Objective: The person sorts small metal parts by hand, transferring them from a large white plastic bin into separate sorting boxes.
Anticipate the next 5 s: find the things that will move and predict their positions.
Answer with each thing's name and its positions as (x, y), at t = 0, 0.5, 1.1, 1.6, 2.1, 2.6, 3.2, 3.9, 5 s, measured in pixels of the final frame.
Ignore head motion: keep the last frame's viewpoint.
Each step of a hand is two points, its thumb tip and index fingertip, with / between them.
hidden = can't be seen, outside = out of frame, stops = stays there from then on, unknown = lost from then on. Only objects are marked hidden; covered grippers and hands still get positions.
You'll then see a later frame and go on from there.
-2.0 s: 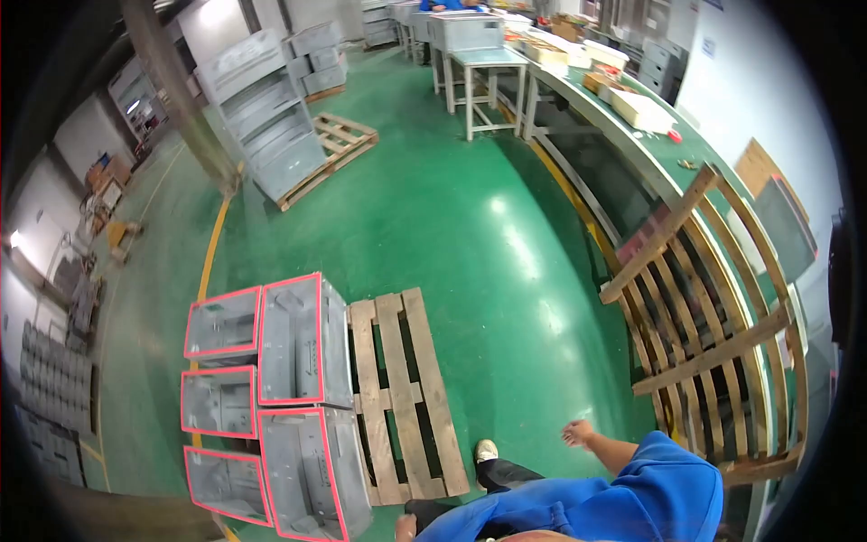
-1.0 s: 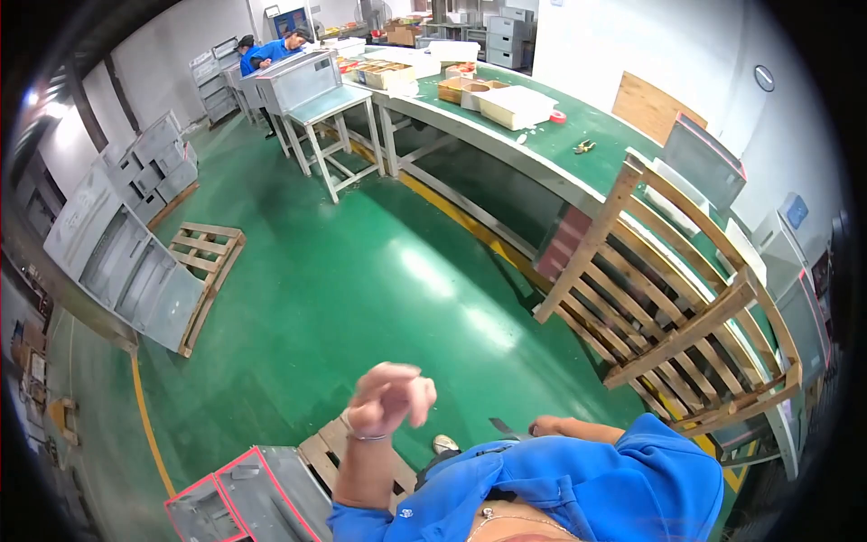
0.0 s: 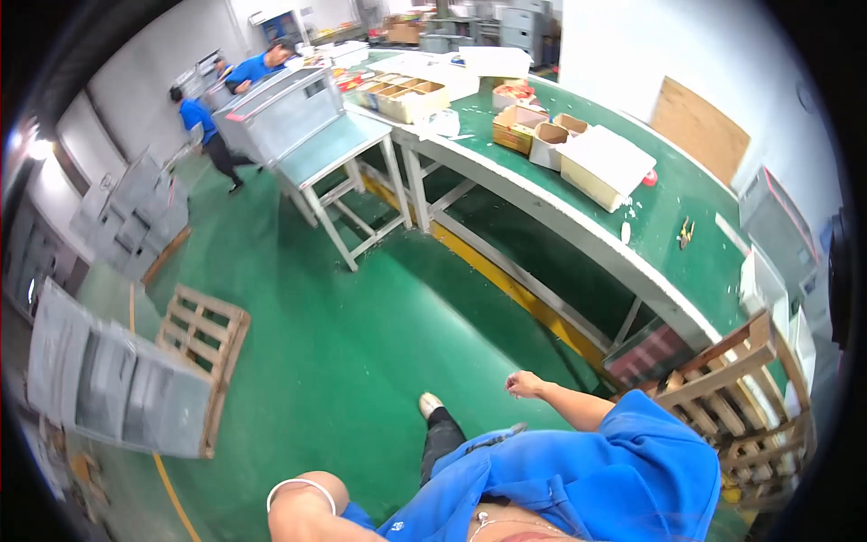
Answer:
left hand: outside (378, 296)/(382, 290) (384, 190)/(385, 189) (396, 114)/(398, 114) (409, 93)/(411, 95) (425, 85)/(426, 87) (432, 108)/(439, 107) (433, 100)/(436, 99) (438, 89)/(438, 91)
right hand: (513, 392)/(508, 390) (491, 344)/(486, 344) (416, 181)/(413, 182) (441, 107)/(440, 109) (448, 90)/(449, 91) (443, 110)/(445, 106) (448, 98)/(453, 94) (436, 95)/(442, 96) (453, 89)/(455, 89)

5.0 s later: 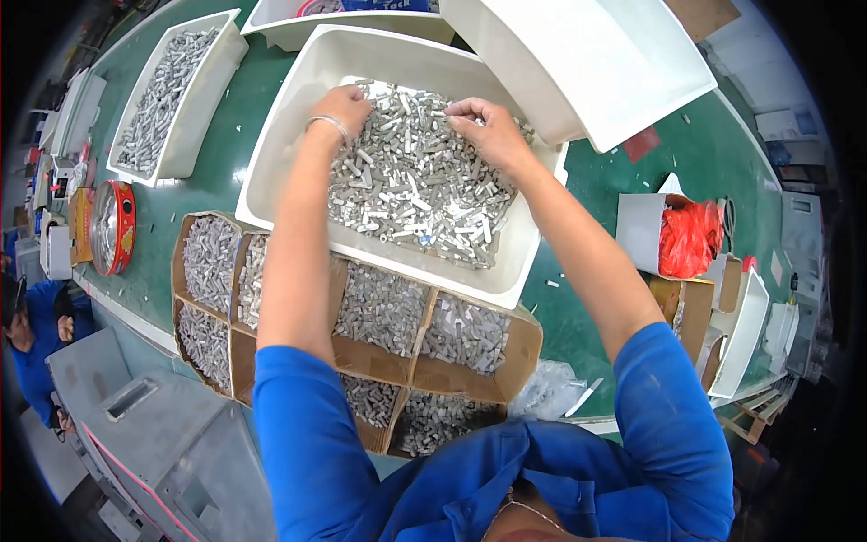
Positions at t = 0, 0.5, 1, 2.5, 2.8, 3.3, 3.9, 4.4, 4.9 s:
first handful of small metal cylinders: (474, 122) (476, 138) (473, 133) (451, 125) (433, 142) (506, 87) (584, 45) stops
left hand: (367, 106)/(364, 111) (392, 87)/(394, 87) (390, 69)/(391, 62) (366, 114)/(367, 134) (399, 90)/(427, 111) (370, 155)/(354, 154) (331, 123)/(324, 123) (336, 138)/(325, 125) (338, 141)/(330, 136)
right hand: (451, 124)/(449, 113) (476, 92)/(448, 112) (481, 94)/(452, 107) (426, 100)/(425, 111) (431, 113)/(416, 122) (482, 25)/(439, 46) (407, 112)/(389, 104) (397, 134)/(401, 127) (366, 157)/(364, 152)

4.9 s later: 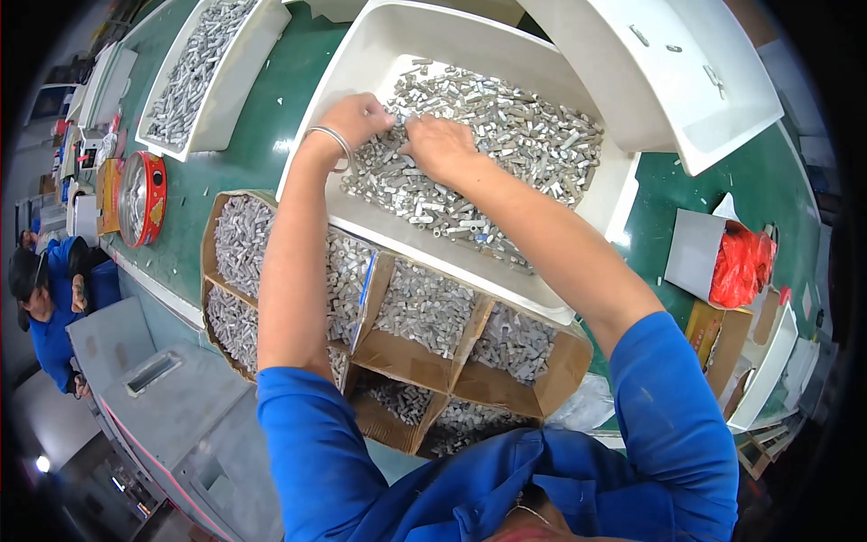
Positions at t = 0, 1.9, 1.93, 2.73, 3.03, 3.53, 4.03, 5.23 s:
second handful of small metal cylinders: hidden hidden hidden (456, 132) (456, 121) (456, 103) hidden (501, 105)
left hand: (388, 123)/(379, 116) (377, 133)/(386, 140) (377, 133)/(386, 138) (380, 160)/(375, 157) (375, 152)/(372, 154) (406, 140)/(396, 126) (377, 126)/(374, 130) (444, 165)/(426, 166)
right hand: (418, 142)/(415, 135) (414, 168)/(413, 161) (414, 166)/(413, 160) (435, 108)/(415, 113) (419, 161)/(415, 152) (443, 70)/(431, 85) (424, 169)/(421, 166) (489, 86)/(479, 106)

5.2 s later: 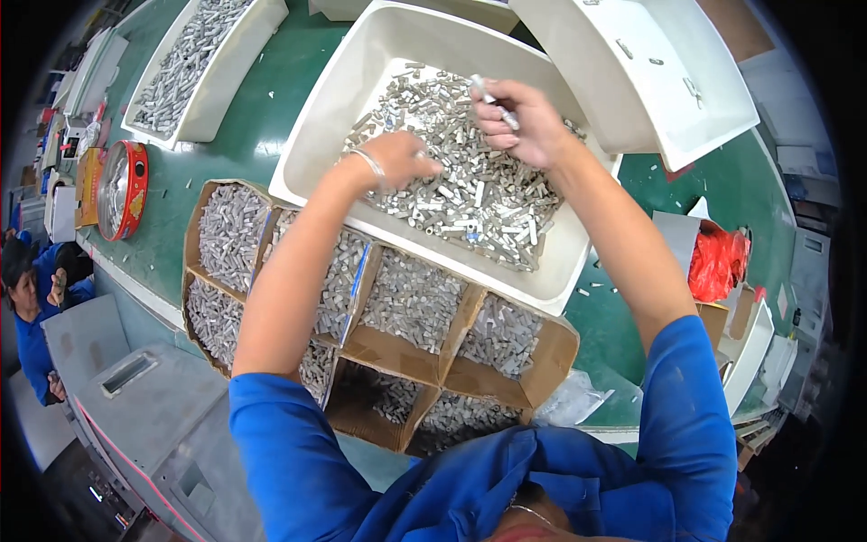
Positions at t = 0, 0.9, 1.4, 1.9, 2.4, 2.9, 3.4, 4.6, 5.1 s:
second handful of small metal cylinders: (496, 106) (511, 146) (517, 138) (587, 116) (656, 91) stops
bunch of small silver metal cylinders: hidden hidden hidden hidden hidden (438, 164) (431, 161) (408, 144) (396, 155)
left hand: (434, 162)/(414, 163) (432, 192)/(431, 178) (533, 138)/(519, 121) (441, 96)/(444, 72) (469, 219)/(478, 189) (439, 138)/(451, 144) (426, 138)/(447, 136) (417, 153)/(413, 159) (415, 207)/(419, 190)
right hand: (484, 88)/(473, 106) (491, 135)/(487, 145) (508, 127)/(493, 130) (605, 75)/(585, 62) (664, 78)/(653, 54) (670, 252)/(664, 237) (603, 321)/(597, 316) (480, 202)/(473, 190) (512, 188)/(504, 186)

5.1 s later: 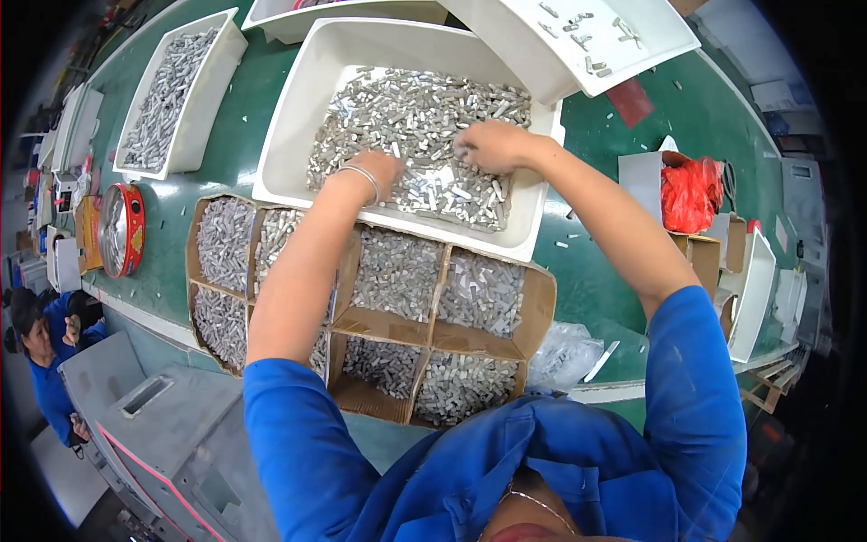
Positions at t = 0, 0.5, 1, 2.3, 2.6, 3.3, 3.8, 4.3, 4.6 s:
bunch of small silver metal cylinders: (360, 147) (349, 160) (312, 135) (298, 139) (308, 142) (315, 140) (320, 139) (330, 155) (331, 145)
bunch of small silver metal cylinders: hidden hidden (422, 171) hidden (410, 135) (418, 146) (420, 134) (422, 122) (426, 115)
left hand: (389, 193)/(391, 178) (371, 152)/(363, 154) (315, 110)/(328, 116) (307, 122)/(317, 129) (311, 108)/(318, 125) (338, 178)/(335, 174) (334, 150)/(326, 149) (331, 165)/(325, 162) (326, 149)/(319, 143)
right hand: (472, 158)/(465, 158) (454, 190)/(454, 187) (405, 164)/(396, 167) (388, 182)/(386, 180) (390, 121)/(407, 132) (395, 136)/(372, 125) (366, 183)/(361, 175) (408, 96)/(405, 115) (419, 83)/(405, 100)

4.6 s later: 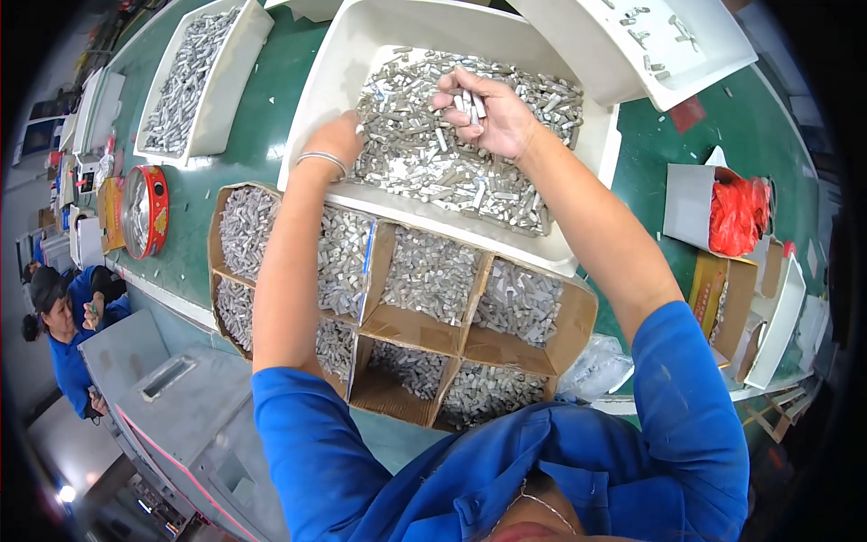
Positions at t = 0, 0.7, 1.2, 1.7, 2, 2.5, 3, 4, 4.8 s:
bunch of small silver metal cylinders: (364, 132) (365, 109) (367, 92) (371, 103) (367, 100) (361, 96) (418, 122) hidden hidden
bunch of small silver metal cylinders: (469, 106) (463, 116) (463, 118) (474, 106) (481, 99) hidden hidden hidden (514, 113)
left hand: (358, 135)/(351, 128) (368, 160)/(364, 150) (373, 108)/(374, 107) (381, 116)/(371, 109) (396, 126)/(395, 108) (390, 104)/(371, 107) (413, 139)/(403, 124) (407, 115)/(398, 123) (433, 169)/(429, 158)
right hand: (461, 70)/(446, 87) (448, 103)/(447, 112) (446, 104)/(443, 116) (448, 103)/(447, 100) (459, 87)/(452, 92) (455, 137)/(458, 132) (473, 135)/(467, 133) (427, 149)/(430, 144) (491, 88)/(489, 99)

